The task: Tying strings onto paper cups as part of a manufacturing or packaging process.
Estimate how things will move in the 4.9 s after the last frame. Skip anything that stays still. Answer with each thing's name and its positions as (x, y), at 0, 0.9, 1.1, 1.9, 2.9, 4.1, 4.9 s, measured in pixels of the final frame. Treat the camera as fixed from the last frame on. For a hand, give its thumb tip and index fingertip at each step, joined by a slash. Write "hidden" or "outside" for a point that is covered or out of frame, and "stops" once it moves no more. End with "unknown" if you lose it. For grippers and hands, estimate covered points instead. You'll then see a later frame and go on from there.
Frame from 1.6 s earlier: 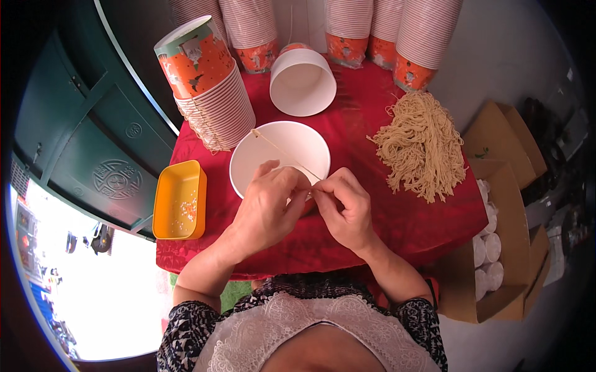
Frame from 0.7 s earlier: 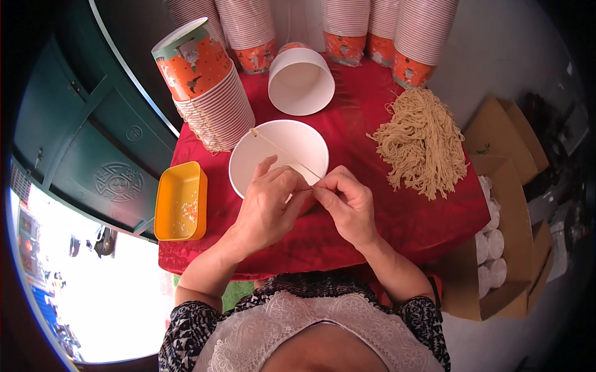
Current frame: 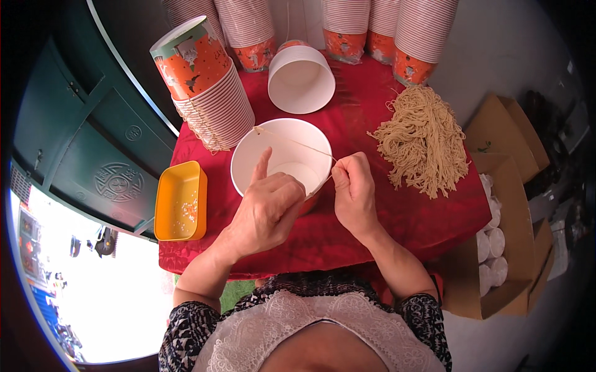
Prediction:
orange paper cup with white inside: (281, 161) (278, 131) (264, 136) (104, 107) (182, 38) (192, 55) (196, 56)
beige string: (300, 144) (331, 119) (311, 117) (130, 146) (189, 79) (193, 98) hidden
left hand: (296, 201)/(295, 204) (244, 213)/(240, 209) (245, 201)/(238, 190) (74, 141)/(71, 138) (164, 16)/(163, 12) (176, 30)/(176, 28) (183, 56)/(176, 43)
right hand: (334, 166)/(338, 170) (328, 171)/(333, 166) (320, 172)/(325, 170) (336, 182)/(332, 178) (337, 188)/(334, 188) (340, 191)/(336, 190) (335, 192)/(333, 190)

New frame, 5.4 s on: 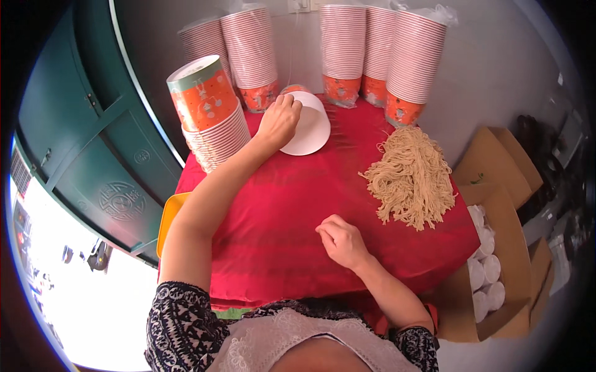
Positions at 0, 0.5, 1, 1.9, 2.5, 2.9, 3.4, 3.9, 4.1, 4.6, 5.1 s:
orange paper cup with white inside: (304, 126) (301, 130) (300, 145) (349, 186) (312, 189) (302, 203) (289, 208) stops
left hand: (293, 114)/(295, 108) (287, 112)/(290, 108) (278, 131)/(278, 122) (304, 215)/(314, 211) (292, 214)/(291, 204) (260, 215)/(267, 191) (275, 246)/(273, 240) (257, 270)/(259, 264) (263, 272)/(265, 274) (277, 271)/(277, 276) (280, 270)/(280, 275)
right hand: (321, 231)/(321, 231) (319, 234)/(320, 234) (319, 234)/(317, 232) (323, 226)/(326, 219) (335, 230)/(335, 226) (332, 225)/(327, 222) (395, 214)/(398, 208) (430, 211)/(430, 204) (441, 204)/(440, 197) (416, 159)/(425, 157) (420, 155)/(416, 154)

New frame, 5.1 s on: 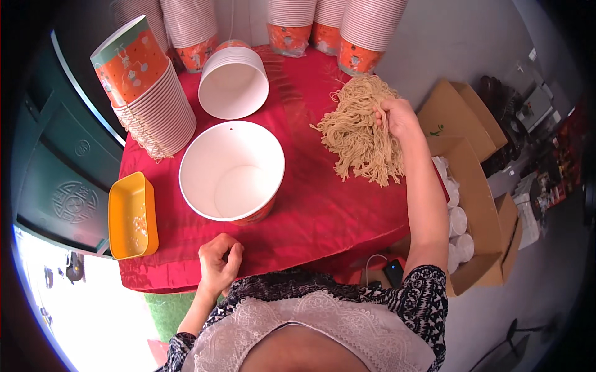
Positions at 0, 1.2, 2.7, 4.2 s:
bundle of beige strings: (363, 127) (371, 121) (375, 130) (370, 134)
left hand: (237, 245)/(238, 251) (375, 129)/(377, 139) (355, 161)/(360, 164) (329, 188)/(311, 203)
right hand: (380, 105)/(376, 104) (392, 131)/(390, 124) (386, 170)/(376, 167) (386, 221)/(389, 218)

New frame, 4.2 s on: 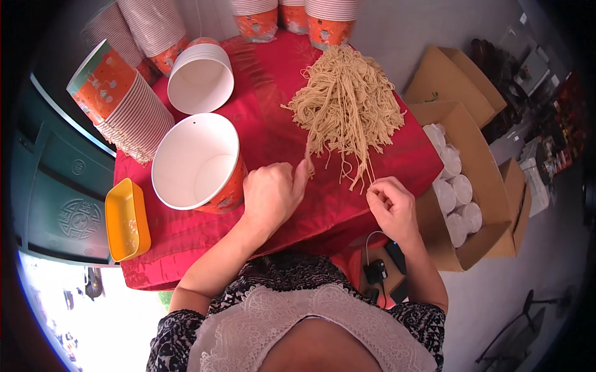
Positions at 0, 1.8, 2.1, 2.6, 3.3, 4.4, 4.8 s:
orange paper cup with white inside: (198, 165) (198, 165) (201, 168) (201, 175) (198, 174) (184, 174) (184, 174)
beige string: (370, 172) (283, 202) (280, 203) (282, 198) (277, 194) (269, 191) (250, 203)
left hand: (301, 166)/(284, 184) (186, 226)/(179, 220) (185, 213)/(180, 205) (202, 215)/(193, 204) (204, 206)/(208, 192) (219, 203)/(209, 213) (228, 199)/(228, 202)
right hand: (369, 195)/(372, 191) (265, 226)/(264, 226) (259, 225)/(259, 223) (259, 220)/(257, 220) (252, 214)/(252, 213) (244, 211)/(243, 207) (260, 205)/(253, 191)

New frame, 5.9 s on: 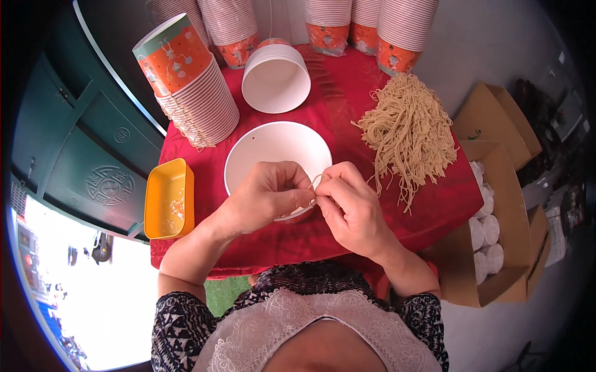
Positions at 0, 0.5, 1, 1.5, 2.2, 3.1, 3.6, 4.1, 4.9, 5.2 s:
beige string: (317, 186) (313, 190) (312, 191) (312, 185) (314, 184) (313, 186) (315, 188) (315, 190) (307, 192) (306, 194)
left hand: (310, 196)/(306, 199) (306, 197)/(299, 196) (301, 196)/(301, 190) (298, 196)/(298, 191) (304, 193)/(308, 185) (302, 193)/(302, 189) (295, 180)/(294, 182) (296, 183)/(295, 180) (293, 200)/(298, 195) (294, 194)/(298, 187)
right hand: (319, 198)/(322, 192) (313, 207)/(316, 204) (319, 191)/(318, 187) (318, 194)/(311, 177) (312, 192)/(305, 185) (314, 194)/(318, 189) (325, 213)/(319, 207) (318, 202)/(322, 200) (310, 192)/(312, 189) (309, 198)/(309, 193)

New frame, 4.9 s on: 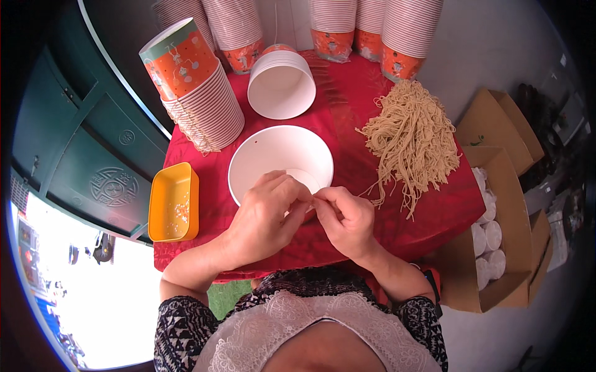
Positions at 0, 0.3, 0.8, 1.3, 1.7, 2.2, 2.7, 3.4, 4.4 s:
orange paper cup with white inside: (280, 172) (280, 172) (280, 172) (280, 172) (280, 172) (280, 172) (304, 193) (272, 167) (271, 171)
beige string: (314, 198) (312, 200) (313, 199) (321, 204) (329, 209) (327, 203) (380, 173) (331, 176) (319, 176)
left hand: (299, 206)/(304, 200) (300, 200)/(305, 193) (299, 200)/(306, 194) (300, 206)/(305, 204) (294, 206)/(298, 208) (288, 206)/(291, 209) (243, 182)/(268, 174) (292, 209)/(295, 191) (318, 240)/(316, 244)
right hand: (316, 198)/(318, 195) (315, 204)/(316, 199) (316, 201)/(313, 201) (329, 203)/(330, 196) (344, 211)/(352, 212) (343, 204)/(348, 206) (391, 168)/(392, 169) (405, 191)/(383, 208) (357, 198)/(358, 181)

